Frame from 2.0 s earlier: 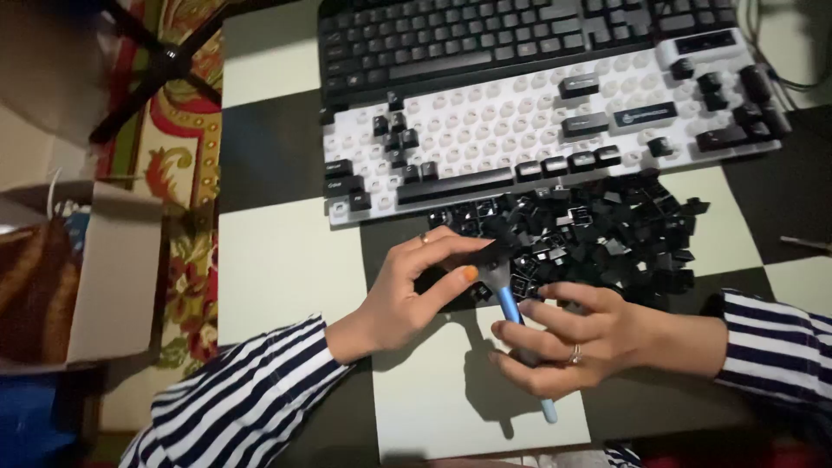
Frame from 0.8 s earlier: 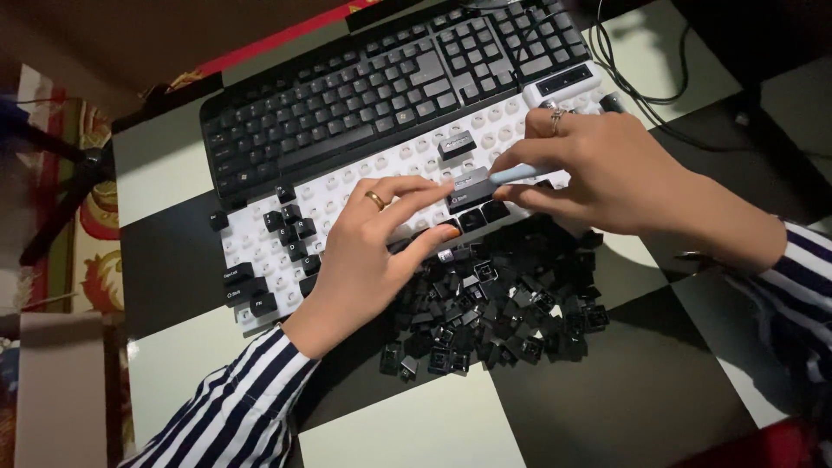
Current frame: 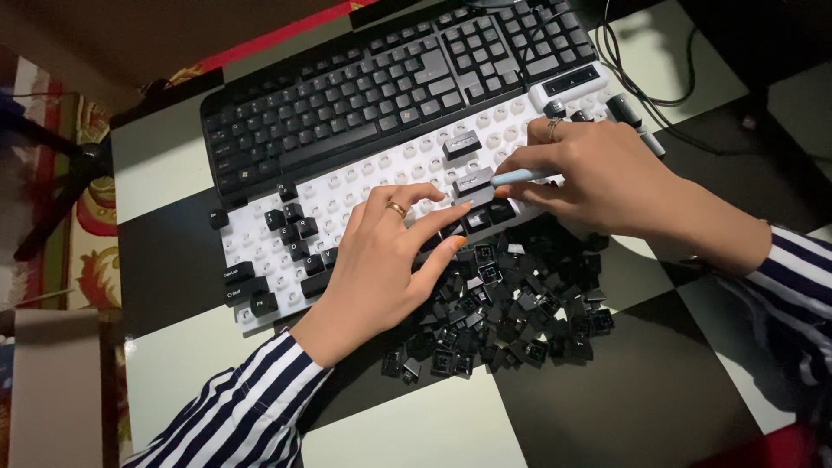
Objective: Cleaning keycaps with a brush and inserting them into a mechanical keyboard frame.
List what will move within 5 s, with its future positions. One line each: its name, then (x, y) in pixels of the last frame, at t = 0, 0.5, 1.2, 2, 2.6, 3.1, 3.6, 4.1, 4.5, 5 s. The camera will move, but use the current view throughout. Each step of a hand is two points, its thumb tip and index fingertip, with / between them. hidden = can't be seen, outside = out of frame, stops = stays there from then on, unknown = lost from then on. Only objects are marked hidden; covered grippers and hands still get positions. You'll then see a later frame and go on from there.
blue-handled makeup brush: (536, 173) (535, 178) (528, 202) (531, 194) (533, 195) (538, 230) (485, 390) (479, 343) (480, 345) (486, 351)
left hand: (457, 248)/(462, 210) (460, 249)/(466, 213) (456, 268)/(456, 218) (455, 265)/(451, 208) (459, 265)/(453, 208) (441, 287)/(433, 227) (428, 426)/(392, 321) (416, 388)/(401, 324) (418, 395)/(407, 335) (400, 382)/(393, 342)
right hand: (510, 198)/(505, 173) (508, 200)/(507, 176) (528, 213)/(494, 196) (526, 206)/(496, 185) (531, 209)/(495, 186) (520, 222)/(487, 192) (454, 422)/(423, 350) (455, 378)/(429, 297) (467, 369)/(430, 307) (466, 341)/(449, 319)

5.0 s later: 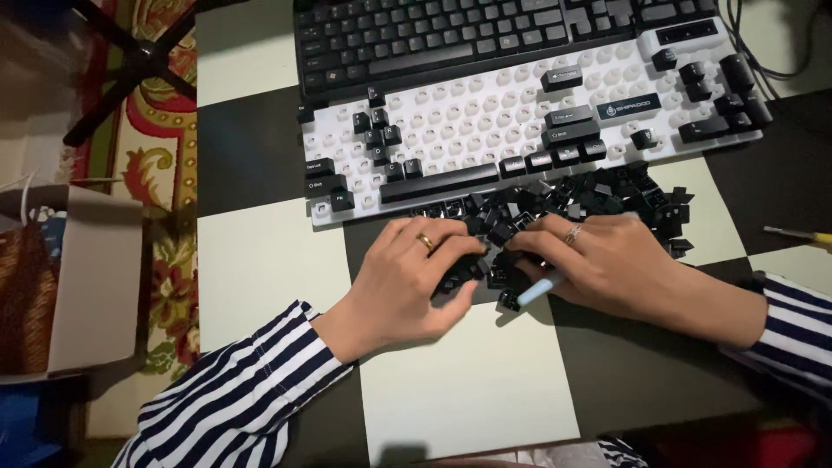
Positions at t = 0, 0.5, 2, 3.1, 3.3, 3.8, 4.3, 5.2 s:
blue-handled makeup brush: (555, 278) (558, 281) (524, 318) (523, 324) (536, 305) (532, 308) (525, 315) (519, 319)
black Tab keycap: hidden (475, 253) (469, 260) (470, 260) (474, 254) (478, 259) (473, 258) (458, 251)
left hand: (472, 288)/(474, 249) (474, 270)/(483, 236) (463, 282)/(483, 242) (464, 272)/(480, 244) (472, 275)/(483, 233) (472, 281)/(489, 240) (471, 281)/(482, 240) (458, 277)/(472, 224)
right hand: (534, 268)/(524, 243) (520, 280)/(514, 242) (510, 349)/(491, 325) (523, 350)/(494, 347) (522, 337)/(506, 322) (526, 333)/(501, 325) (519, 349)/(500, 341) (513, 345)/(498, 344)

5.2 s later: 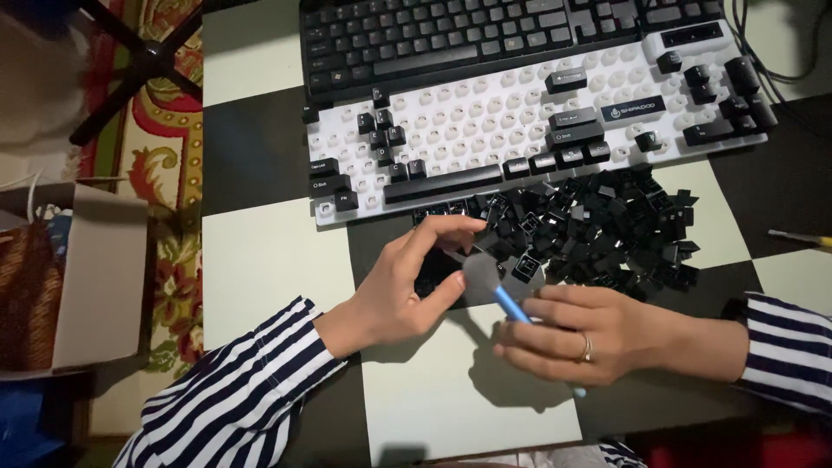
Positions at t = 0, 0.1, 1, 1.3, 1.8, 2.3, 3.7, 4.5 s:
left hand: (462, 277)/(477, 224) (464, 276)/(479, 226) (462, 273)/(476, 226) (461, 273)/(475, 226) (461, 272)/(474, 231) (460, 276)/(479, 239) (461, 284)/(483, 246) (464, 269)/(475, 244)

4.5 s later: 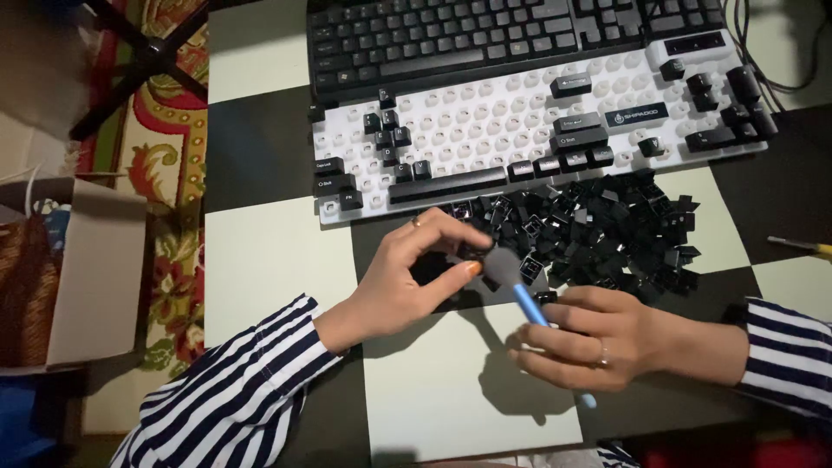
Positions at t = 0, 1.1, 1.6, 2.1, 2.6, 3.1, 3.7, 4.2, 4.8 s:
blue-handled makeup brush: (538, 320) (348, 128) (326, 131) (327, 137) (331, 131) (332, 127) (335, 124) (438, 194) (540, 265)
black Tab keycap: (473, 254) (306, 140) (323, 151) (325, 156) (327, 156) (326, 157) (326, 157) (324, 148) (324, 148)
left hand: (472, 271)/(483, 246) (285, 150)/(282, 125) (298, 157)/(300, 139) (291, 155)/(300, 143) (292, 156)/(302, 145) (297, 167)/(291, 137) (296, 160)/(287, 136) (370, 232)/(360, 220) (477, 264)/(477, 219)
right hand: (528, 350)/(516, 350) (331, 154)/(326, 123) (316, 162)/(313, 128) (322, 163)/(329, 133) (324, 155)/(327, 132) (323, 167)/(317, 127) (325, 163)/(318, 126) (432, 217)/(442, 175) (519, 276)/(515, 222)

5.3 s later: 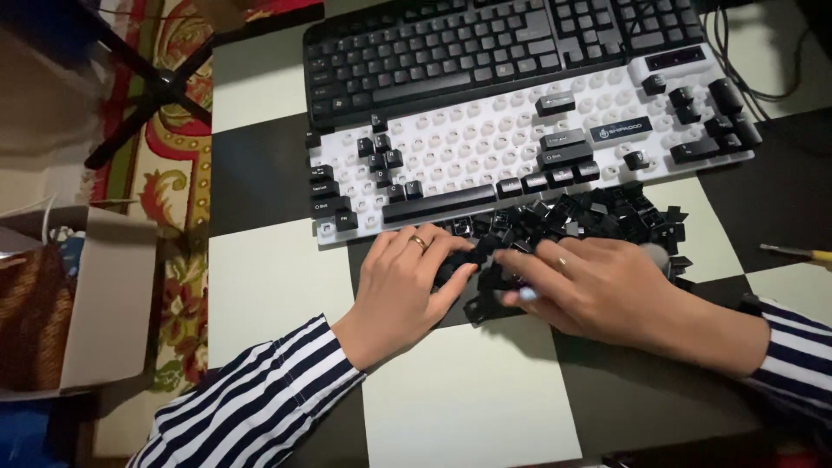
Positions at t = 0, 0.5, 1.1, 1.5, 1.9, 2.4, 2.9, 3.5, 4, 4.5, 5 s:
blue-handled makeup brush: (536, 292) (504, 335) (512, 330) (504, 332) (503, 335) (503, 330) (509, 331) (513, 329) (513, 323) (505, 326) (512, 323)
right hand: (512, 299)/(505, 254) (520, 402)/(490, 395) (512, 378)/(491, 393) (518, 386)/(490, 387) (517, 393)/(489, 385) (514, 375)/(491, 377) (519, 390)/(497, 386) (513, 383)/(492, 382) (513, 352)/(486, 368) (509, 367)/(491, 375) (505, 366)/(490, 372)

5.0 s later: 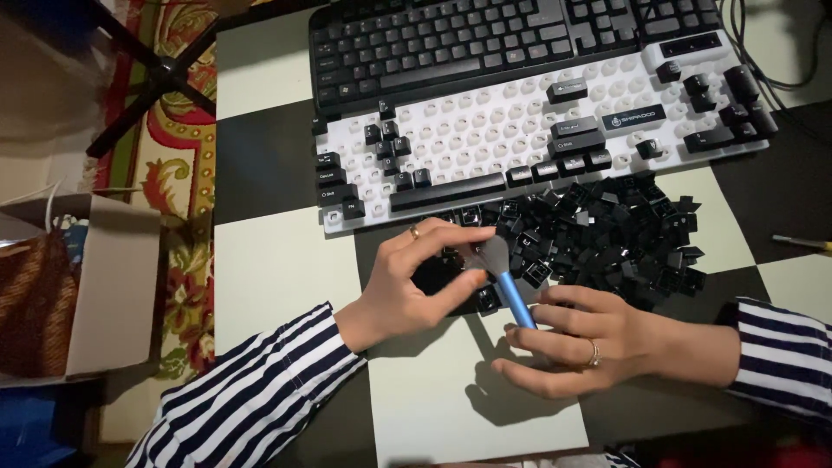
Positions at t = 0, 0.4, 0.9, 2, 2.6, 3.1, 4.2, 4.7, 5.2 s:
blue-handled makeup brush: (523, 316) (534, 320) (525, 327) (517, 334) (524, 329) (515, 336) (520, 326) (585, 313) (564, 281)
left hand: (479, 277)/(487, 234) (477, 275)/(484, 241) (465, 272)/(482, 252) (471, 277)/(494, 252) (473, 276)/(496, 249) (473, 275)/(497, 250) (472, 267)/(495, 241) (477, 272)/(496, 239) (476, 272)/(494, 233)
right hand: (514, 359)/(500, 365) (517, 331)/(503, 375) (516, 358)/(502, 373) (523, 373)/(507, 379) (517, 363)/(507, 374) (526, 384)/(509, 380) (518, 361)/(506, 366) (534, 356)/(530, 366) (516, 273)/(512, 240)

